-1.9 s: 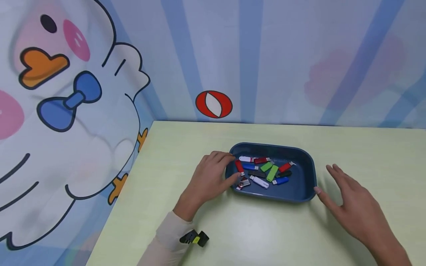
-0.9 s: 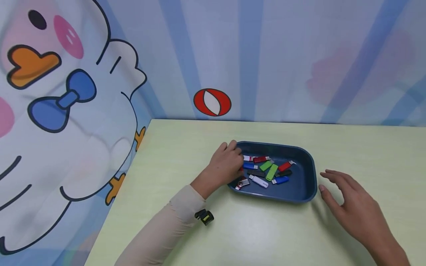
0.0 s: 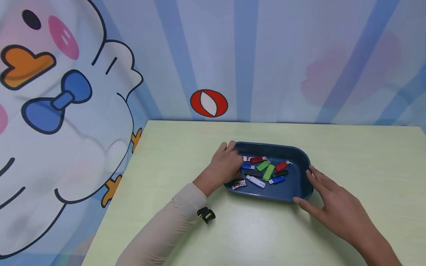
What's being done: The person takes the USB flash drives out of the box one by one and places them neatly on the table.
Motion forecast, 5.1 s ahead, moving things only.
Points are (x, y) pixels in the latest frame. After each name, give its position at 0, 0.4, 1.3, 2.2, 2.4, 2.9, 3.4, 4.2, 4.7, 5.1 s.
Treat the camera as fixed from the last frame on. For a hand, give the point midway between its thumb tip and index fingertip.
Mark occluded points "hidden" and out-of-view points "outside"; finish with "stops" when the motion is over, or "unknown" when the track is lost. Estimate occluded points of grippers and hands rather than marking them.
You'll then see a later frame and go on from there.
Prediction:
red USB flash drive: hidden hidden (237, 170) (233, 185) (232, 189) (228, 203) (225, 210) (224, 214) stops
left hand: (238, 167) (237, 165) (237, 168) (234, 183) (233, 186) (228, 200) (225, 206) (223, 211) stops

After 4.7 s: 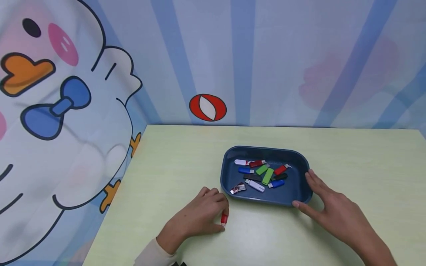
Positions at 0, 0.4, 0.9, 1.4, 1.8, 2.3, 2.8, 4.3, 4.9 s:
left hand: (223, 216) (224, 217) (225, 217) (225, 216) (228, 212) (231, 200) (233, 184) (239, 168) (242, 167)

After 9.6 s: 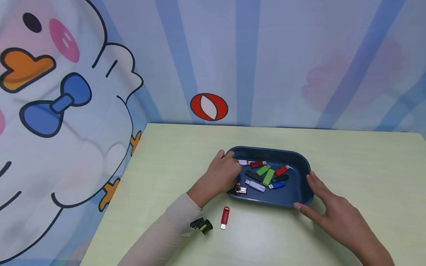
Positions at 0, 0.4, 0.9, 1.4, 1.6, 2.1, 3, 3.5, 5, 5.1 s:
blue USB flash drive: hidden hidden hidden (240, 174) (241, 178) (241, 198) (238, 222) stops
left hand: (236, 172) (236, 171) (237, 173) (241, 171) (242, 174) (242, 194) (239, 217) (238, 221) (240, 221) (243, 222)

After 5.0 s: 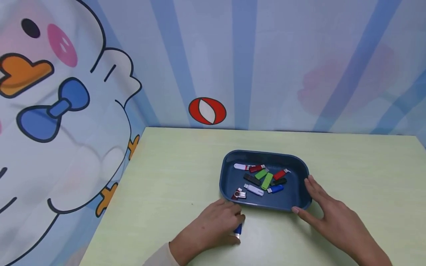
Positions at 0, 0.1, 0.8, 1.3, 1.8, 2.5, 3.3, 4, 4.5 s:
white USB flash drive with red band: (242, 167) (242, 167) (242, 167) (242, 167) (245, 168) hidden hidden (248, 171) (249, 172)
left hand: (239, 225) (242, 227) (246, 183) (242, 168) (240, 165) (242, 167) (242, 166) (244, 166) (247, 167)

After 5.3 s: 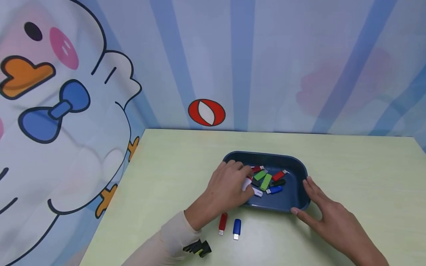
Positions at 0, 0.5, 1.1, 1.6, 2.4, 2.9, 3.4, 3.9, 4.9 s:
white USB flash drive with red band: (247, 183) (247, 193) (246, 204) (249, 216) (255, 230) hidden hidden hidden hidden
left hand: (248, 177) (248, 185) (248, 196) (250, 207) (253, 221) stops

